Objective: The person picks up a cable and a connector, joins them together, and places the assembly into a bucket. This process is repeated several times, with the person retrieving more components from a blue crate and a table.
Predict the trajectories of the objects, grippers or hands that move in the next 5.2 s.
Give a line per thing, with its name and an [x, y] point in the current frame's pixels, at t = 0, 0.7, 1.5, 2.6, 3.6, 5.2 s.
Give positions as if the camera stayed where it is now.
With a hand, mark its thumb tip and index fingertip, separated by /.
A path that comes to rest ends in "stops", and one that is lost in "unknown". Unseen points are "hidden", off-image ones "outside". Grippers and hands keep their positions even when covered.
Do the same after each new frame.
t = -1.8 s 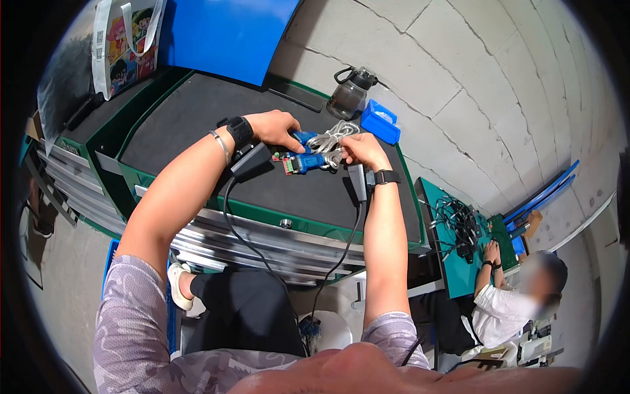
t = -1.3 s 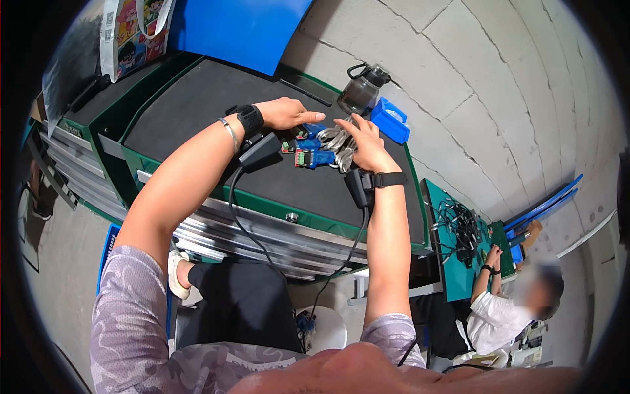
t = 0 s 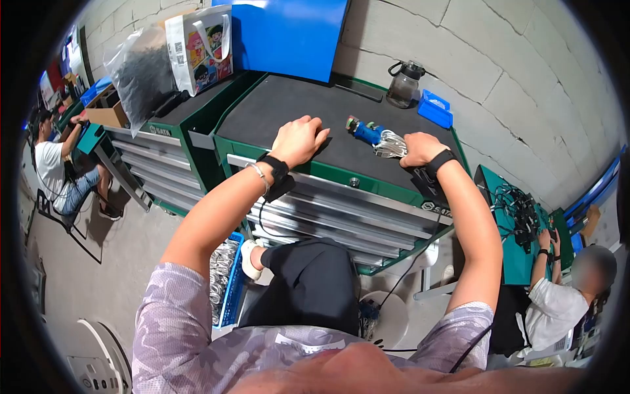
bunch of silver cables with blue plugs: [383, 141] [423, 261] [380, 332] [375, 324] [371, 318] [371, 310]
left hand: [326, 131]/[316, 131] [318, 128]/[311, 123] [308, 123]/[301, 109] [328, 131]/[316, 126] [329, 134]/[314, 131] [322, 134]/[313, 133]
right hand: [406, 162]/[410, 147] [427, 291]/[438, 278] [376, 341]/[378, 347] [363, 341]/[370, 337] [371, 325]/[377, 321] [371, 316]/[374, 311]

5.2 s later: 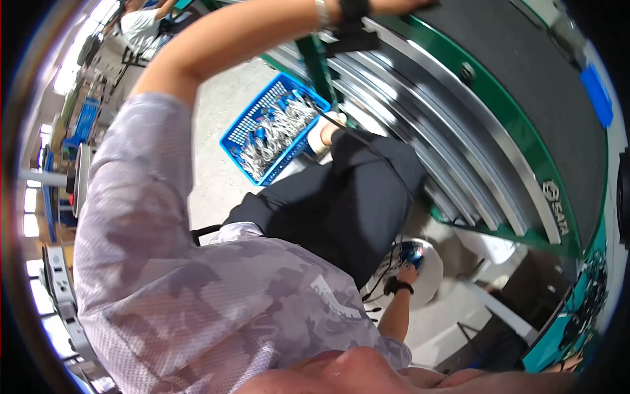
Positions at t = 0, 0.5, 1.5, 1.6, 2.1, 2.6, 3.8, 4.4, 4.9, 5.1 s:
bunch of silver cables with blue plugs: [411, 258] hidden hidden hidden hidden hidden [393, 276] stops
coiled silver cable with blue plug: hidden hidden hidden [251, 153] [242, 141] [217, 69] outside outside outside [407, 65]
coiled silver cable with blue plug: hidden hidden hidden hidden [245, 141] [223, 71] outside outside stops
coiled silver cable with blue plug: hidden hidden hidden hidden hidden [227, 70] outside outside stops
coiled silver cable with blue plug: hidden hidden hidden hidden hidden [234, 64] outside outside stops
small red and green terminal adapter: hidden hidden hidden hidden hidden hidden [501, 30] [533, 40] [540, 50] [513, 84]
left hand: outside outside [265, 147]/[250, 156] [264, 148]/[249, 157] [239, 133]/[242, 137] [211, 85]/[230, 65] outside outside [423, 10]/outside [352, 112]/[379, 55]
right hand: [405, 264]/[412, 261] [532, 168]/[554, 127] [404, 33]/outside [403, 32]/outside [406, 31]/outside [416, 43]/outside [418, 50]/[438, 6] [416, 49]/[439, 13] [432, 17]/[452, 16] [415, 68]/[413, 59]

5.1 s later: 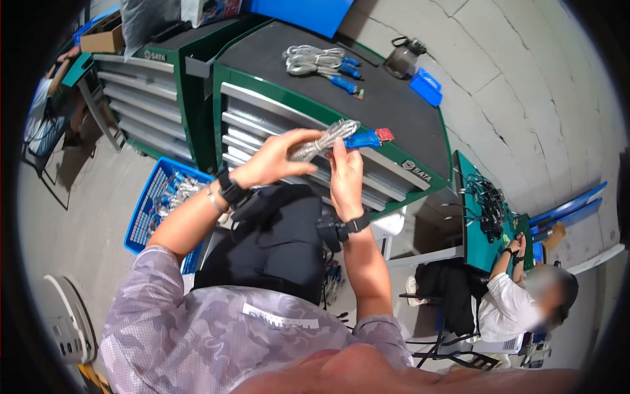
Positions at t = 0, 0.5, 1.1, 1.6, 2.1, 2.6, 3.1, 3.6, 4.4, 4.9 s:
coiled silver cable with blue plug: [335, 139] [304, 207] [288, 218] [297, 217] [300, 220] [281, 226] [279, 235] [286, 242] [301, 251] [294, 249]
small red and green terminal adapter: [384, 135] [333, 169] [312, 175] [335, 189] [329, 181] [258, 215] [260, 227] [266, 237] [259, 224] [272, 243]
left hand: [313, 169]/[319, 136] [270, 214]/[278, 195] [280, 205]/[274, 202] [279, 222]/[275, 217] [276, 237]/[279, 215] [265, 232]/[270, 208] [266, 243]/[272, 219] [268, 250]/[274, 226] [263, 238]/[269, 214] [274, 257]/[282, 233]
right hand: [340, 140]/[332, 134] [314, 201]/[296, 192] [298, 209]/[283, 208] [305, 210]/[294, 206] [297, 222]/[295, 213] [290, 235]/[289, 214] [276, 245]/[278, 222] [286, 252]/[285, 231] [300, 261]/[301, 241] [294, 260]/[294, 240]

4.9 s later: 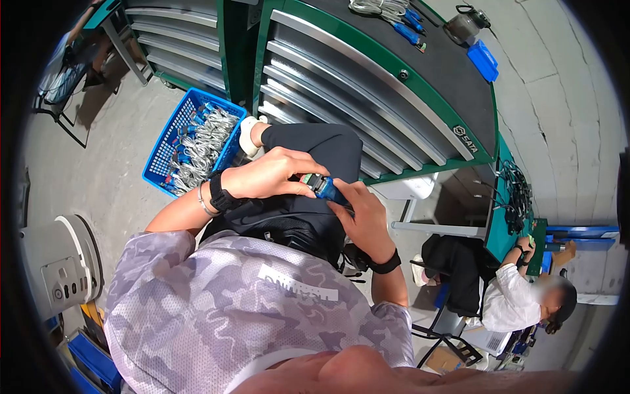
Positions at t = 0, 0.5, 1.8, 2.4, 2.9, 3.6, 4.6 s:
coiled silver cable with blue plug: [334, 192] [334, 193] [330, 190] [454, 107] [465, 75] [484, 116] [484, 116]
coiled silver cable with blue plug: [391, 19] [391, 19] [391, 19] [391, 19] [390, 17] [440, 8] [467, 19]
small red and green terminal adapter: [313, 181] [313, 183] [309, 183] [440, 83] [451, 61] hidden hidden
small red and green terminal adapter: [421, 46] [421, 46] [421, 46] [421, 46] [420, 45] [420, 43] [431, 4]
left hand: [312, 197]/[326, 172] [310, 200]/[326, 173] [308, 201]/[325, 173] [359, 88]/[377, 62] [371, 5]/[382, 3] outside [441, 10]/outside
right hand: [332, 204]/[337, 181] [332, 205]/[335, 182] [329, 202]/[333, 180] [448, 120]/[459, 102] [471, 71]/[477, 61] [435, 4]/[424, 6] [466, 13]/[454, 7]

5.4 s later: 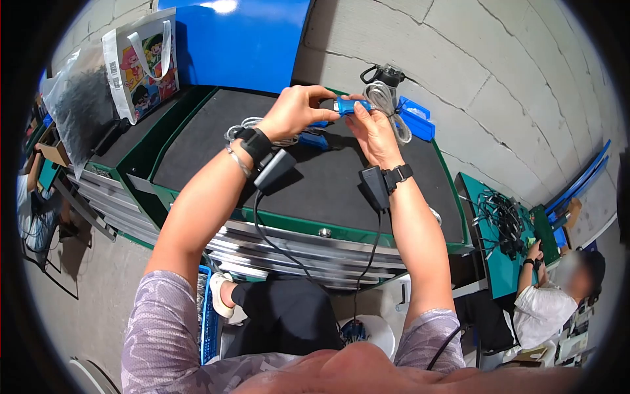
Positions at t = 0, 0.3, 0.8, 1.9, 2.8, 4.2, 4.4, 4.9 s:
coiled silver cable with blue plug: [376, 105] [374, 106] [383, 106] [377, 102] [374, 103] [364, 97] [366, 98] [373, 102]
small red and green terminal adapter: [328, 104] [326, 103] [309, 89] [330, 103] [329, 109] [315, 107] [314, 105] [323, 106]
left hand: [334, 117]/[328, 97] [334, 116]/[327, 96] [320, 99]/[313, 82] [336, 115]/[331, 94] [332, 94]/[334, 109] [327, 95]/[326, 111] [327, 94]/[325, 108] [337, 99]/[332, 111]
right hand: [357, 104]/[349, 98] [356, 105]/[348, 98] [364, 101]/[357, 95] [358, 100]/[351, 95] [363, 101]/[349, 106] [374, 100]/[364, 103] [380, 98]/[363, 100] [373, 101]/[360, 93]

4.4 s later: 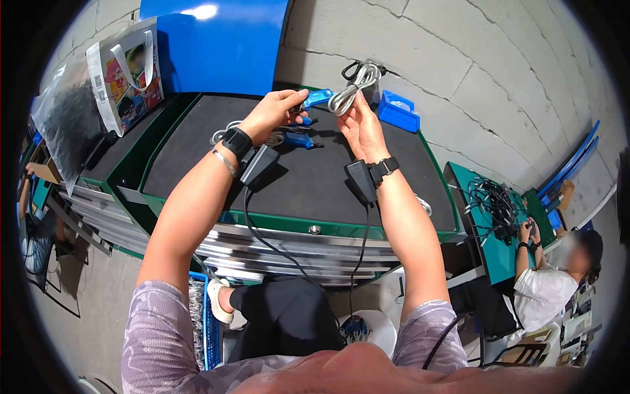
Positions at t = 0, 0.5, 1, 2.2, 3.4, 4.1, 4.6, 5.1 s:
coiled silver cable with blue plug: [346, 94] [354, 97] [338, 96] [307, 112] [381, 171] [393, 165] [401, 161] [401, 161]
coiled silver cable with blue plug: [285, 139] [285, 139] [285, 139] [285, 139] [285, 139] [285, 139] [288, 139] [362, 77]
small red and green terminal adapter: [296, 104] [305, 105] [279, 78] [278, 89] [356, 161] hidden hidden hidden
left hand: [307, 92]/[307, 106] [317, 97]/[314, 108] [298, 72]/[291, 89] [290, 74]/[286, 98] [292, 129]/[289, 124] [291, 97]/[291, 95] [286, 77]/[287, 78] [298, 72]/[300, 72]
right hand: [361, 92]/[344, 96] [354, 96]/[341, 89] [342, 99]/[329, 92] [332, 107]/[329, 110] [382, 191]/[388, 156] [310, 105]/[316, 106] [302, 146]/[300, 134] [352, 87]/[341, 95]

